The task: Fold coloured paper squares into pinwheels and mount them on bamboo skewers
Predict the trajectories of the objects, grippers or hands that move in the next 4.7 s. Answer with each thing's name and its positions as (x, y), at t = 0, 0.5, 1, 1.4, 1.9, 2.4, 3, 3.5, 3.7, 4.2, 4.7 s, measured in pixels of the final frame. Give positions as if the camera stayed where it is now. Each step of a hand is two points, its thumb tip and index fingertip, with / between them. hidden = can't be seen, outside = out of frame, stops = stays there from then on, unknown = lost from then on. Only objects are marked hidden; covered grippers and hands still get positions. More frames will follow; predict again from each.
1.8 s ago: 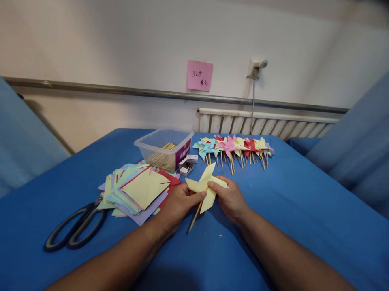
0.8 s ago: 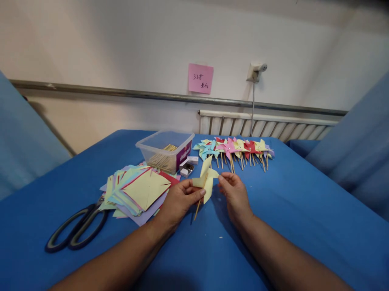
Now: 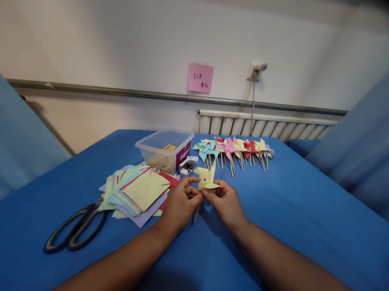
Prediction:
yellow paper pinwheel on bamboo skewer: (206, 181) (206, 184) (205, 188) (205, 185) (202, 188) (202, 187) (198, 185) (201, 186) (201, 187) (199, 188) (201, 191)
left hand: (205, 194)/(200, 182) (206, 198)/(203, 182) (208, 201)/(206, 183) (199, 182)/(199, 179) (203, 186)/(201, 183) (203, 189)/(203, 185) (201, 184)/(201, 181) (203, 186)/(201, 188) (203, 187)/(202, 186) stops
right hand: (203, 190)/(206, 185) (202, 190)/(205, 188) (202, 191)/(205, 189) (204, 193)/(203, 183) (200, 198)/(200, 187) (198, 200)/(202, 189) (210, 183)/(210, 184) (209, 188)/(208, 186) stops

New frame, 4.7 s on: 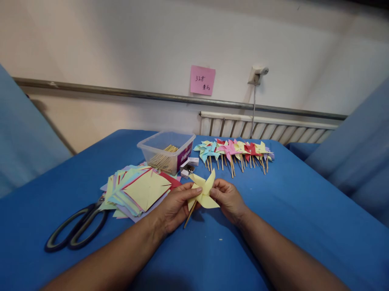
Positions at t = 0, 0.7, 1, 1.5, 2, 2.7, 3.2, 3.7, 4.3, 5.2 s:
yellow paper pinwheel on bamboo skewer: (202, 192) (203, 192) (203, 189) (202, 188) (202, 188) (202, 190) (195, 187) (199, 188) stops
left hand: (203, 191)/(203, 189) (205, 190)/(204, 190) (205, 190)/(204, 189) (204, 190)/(202, 191) (205, 190)/(202, 189) (205, 192)/(204, 190) (199, 185)/(199, 182) (200, 186)/(199, 185) (201, 187)/(198, 187) (208, 191)/(199, 192)
right hand: (209, 191)/(211, 191) (214, 184)/(211, 187) (208, 189)/(208, 187) (204, 190)/(210, 195) (205, 190)/(210, 196) (209, 187)/(210, 191) (206, 192)/(209, 186) (196, 204)/(204, 194) (199, 200)/(205, 198) (210, 192)/(205, 178)

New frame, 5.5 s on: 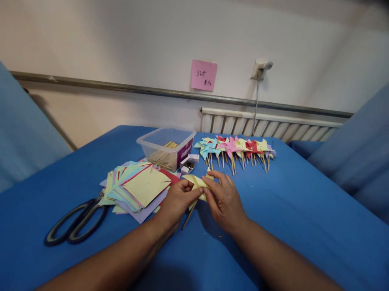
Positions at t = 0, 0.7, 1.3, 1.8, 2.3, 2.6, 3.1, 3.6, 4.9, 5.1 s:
yellow paper pinwheel on bamboo skewer: (198, 187) (203, 188) (206, 188) stops
left hand: (207, 189)/(199, 189) (205, 190)/(201, 190) (209, 193)/(204, 188) (209, 195)/(205, 189) (211, 196)/(206, 188) (207, 192)/(203, 187) (202, 180)/(206, 186) (206, 188)/(204, 190) (205, 186)/(204, 192) (205, 185)/(206, 190)
right hand: (208, 191)/(202, 179) (205, 188)/(205, 184) (206, 187)/(207, 180) (206, 187)/(208, 181) (208, 186)/(210, 179) stops

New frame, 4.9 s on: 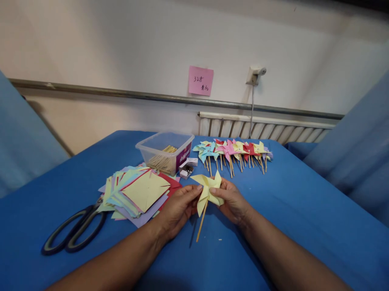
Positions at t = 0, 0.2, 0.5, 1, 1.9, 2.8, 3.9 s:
left hand: (204, 189)/(204, 195) (204, 189)/(206, 194) (204, 190)/(204, 195) (203, 187)/(203, 195) (206, 192)/(201, 195) (205, 189)/(201, 195) (212, 198)/(205, 197)

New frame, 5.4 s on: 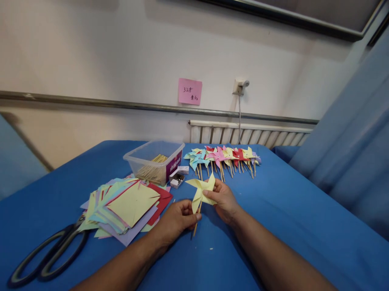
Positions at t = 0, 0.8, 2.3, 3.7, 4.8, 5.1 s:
yellow paper pinwheel on bamboo skewer: (202, 192) (202, 192) (201, 192) (223, 160) (246, 156) (245, 156)
left hand: (206, 216)/(197, 216) (207, 217)/(197, 216) (205, 215)/(199, 215) (198, 201)/(195, 201) (201, 209)/(198, 210) (201, 210)/(199, 211)
right hand: (203, 192)/(206, 183) (203, 192)/(206, 183) (206, 186)/(205, 185) (223, 183)/(225, 186) (245, 173)/(247, 178) (245, 174)/(247, 178)

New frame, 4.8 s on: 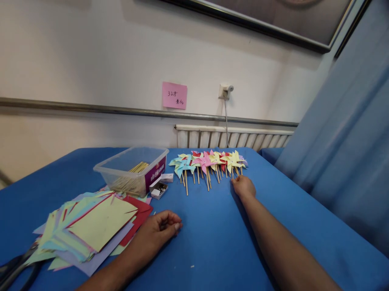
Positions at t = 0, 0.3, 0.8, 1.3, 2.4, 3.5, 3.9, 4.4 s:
left hand: (183, 224)/(181, 225) (183, 226)/(181, 226) (184, 235)/(184, 234) (176, 241)/(180, 239) (124, 229)/(117, 222) (133, 219)/(119, 226) (135, 220)/(126, 215) (131, 218)/(124, 217)
right hand: (233, 179)/(235, 184) (233, 180)/(235, 184) (233, 183)/(237, 189) (169, 212)/(172, 213) (166, 230)/(164, 230) (164, 235)/(161, 234) stops

